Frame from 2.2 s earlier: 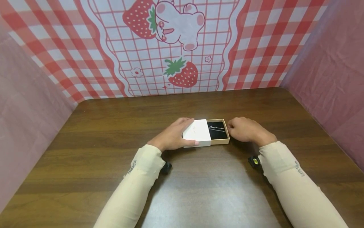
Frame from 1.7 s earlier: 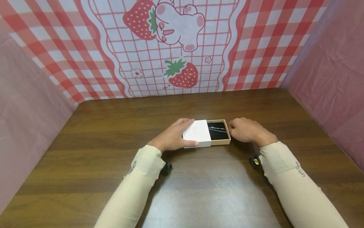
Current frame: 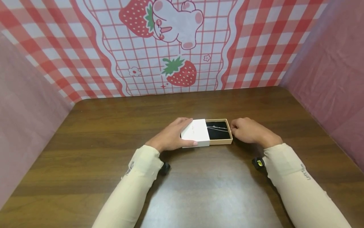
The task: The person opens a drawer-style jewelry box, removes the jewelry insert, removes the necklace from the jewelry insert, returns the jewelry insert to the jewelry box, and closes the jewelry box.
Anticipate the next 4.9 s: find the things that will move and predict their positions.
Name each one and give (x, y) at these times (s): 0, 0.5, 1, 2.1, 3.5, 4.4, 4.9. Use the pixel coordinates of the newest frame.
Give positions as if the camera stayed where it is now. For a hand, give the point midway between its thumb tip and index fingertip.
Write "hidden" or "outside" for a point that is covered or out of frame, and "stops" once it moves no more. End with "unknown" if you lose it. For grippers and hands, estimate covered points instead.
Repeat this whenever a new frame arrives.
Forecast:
right hand: (234, 131) (236, 131) (236, 130) (234, 124) (232, 121) (231, 121) (229, 121)

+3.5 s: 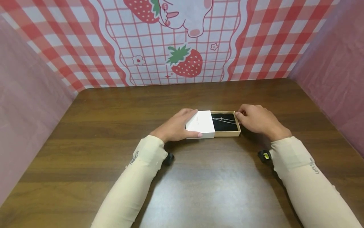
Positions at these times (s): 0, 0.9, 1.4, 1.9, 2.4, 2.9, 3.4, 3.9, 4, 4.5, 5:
right hand: (239, 115) (237, 114) (235, 114) (232, 116) (231, 117) (228, 119) (226, 123) (227, 127) (227, 127) (226, 128) (225, 125)

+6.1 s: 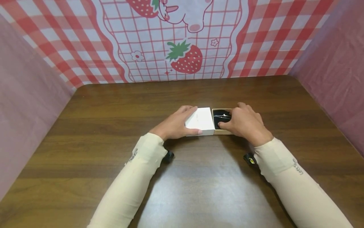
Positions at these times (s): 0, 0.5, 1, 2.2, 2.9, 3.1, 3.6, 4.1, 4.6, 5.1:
black velvet jewelry insert: (224, 118) (224, 117) (225, 115) (226, 110) (225, 107) (225, 106) (225, 105) (223, 105) (222, 104) (217, 105)
silver chain necklace: (224, 115) (225, 114) (225, 112) (227, 105) (226, 102) (226, 101) (226, 101) (225, 101) (223, 100) (219, 101)
left hand: (202, 118) (202, 118) (202, 118) (202, 119) (202, 119) (202, 119) (203, 117) (203, 114) (205, 110) (211, 112)
right hand: (228, 121) (231, 124) (231, 122) (231, 111) (230, 108) (230, 107) (228, 107) (227, 107) (225, 106) (221, 108)

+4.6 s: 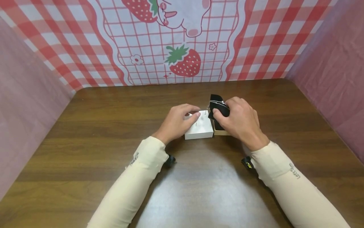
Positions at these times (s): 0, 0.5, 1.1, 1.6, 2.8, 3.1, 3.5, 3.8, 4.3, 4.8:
black velvet jewelry insert: (220, 106) (215, 107) (210, 109) (203, 109) (199, 109) stops
silver chain necklace: (221, 103) (217, 103) (211, 105) (205, 104) (203, 103) (204, 104) (205, 105) stops
left hand: (204, 112) (209, 114) (208, 109) (200, 104) stops
right hand: (223, 109) (219, 110) (214, 112) (213, 110) (214, 112) (215, 112) (216, 114) (217, 115) (220, 113) (221, 112)

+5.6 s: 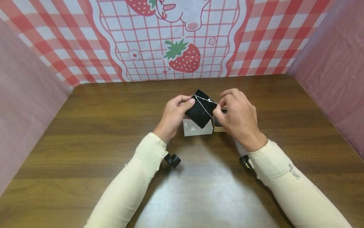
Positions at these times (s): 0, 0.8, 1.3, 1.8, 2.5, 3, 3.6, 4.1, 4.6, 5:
black velvet jewelry insert: (201, 109) (200, 110) (199, 110) (199, 112) (198, 114) (197, 116) (199, 120) (200, 125) (201, 129) (202, 131)
silver chain necklace: (209, 101) (208, 101) (208, 102) (208, 103) (207, 104) (206, 105) (208, 109) (207, 112) (209, 114) (209, 116)
left hand: (198, 101) (197, 102) (197, 102) (197, 104) (196, 106) (197, 108) (201, 112) (203, 115) (206, 119) (207, 119)

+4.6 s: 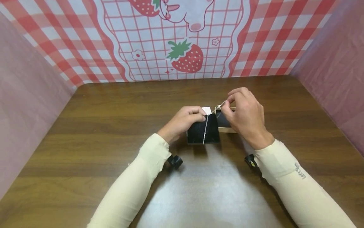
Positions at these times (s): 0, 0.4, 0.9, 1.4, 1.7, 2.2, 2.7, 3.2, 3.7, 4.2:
black velvet jewelry insert: (204, 129) (204, 131) (203, 132) (202, 130) (202, 129) (203, 123) (203, 113) (200, 106) stops
silver chain necklace: (212, 114) (212, 116) (209, 120) (208, 120) (206, 119) (204, 120) (209, 120) (208, 114) stops
left hand: (208, 119) (210, 120) (210, 120) (209, 119) (208, 117) (206, 112) (201, 103) (195, 99) stops
right hand: (231, 102) (231, 103) (232, 102) (232, 103) (231, 105) (229, 108) (227, 109) (225, 113) (224, 112) (222, 113)

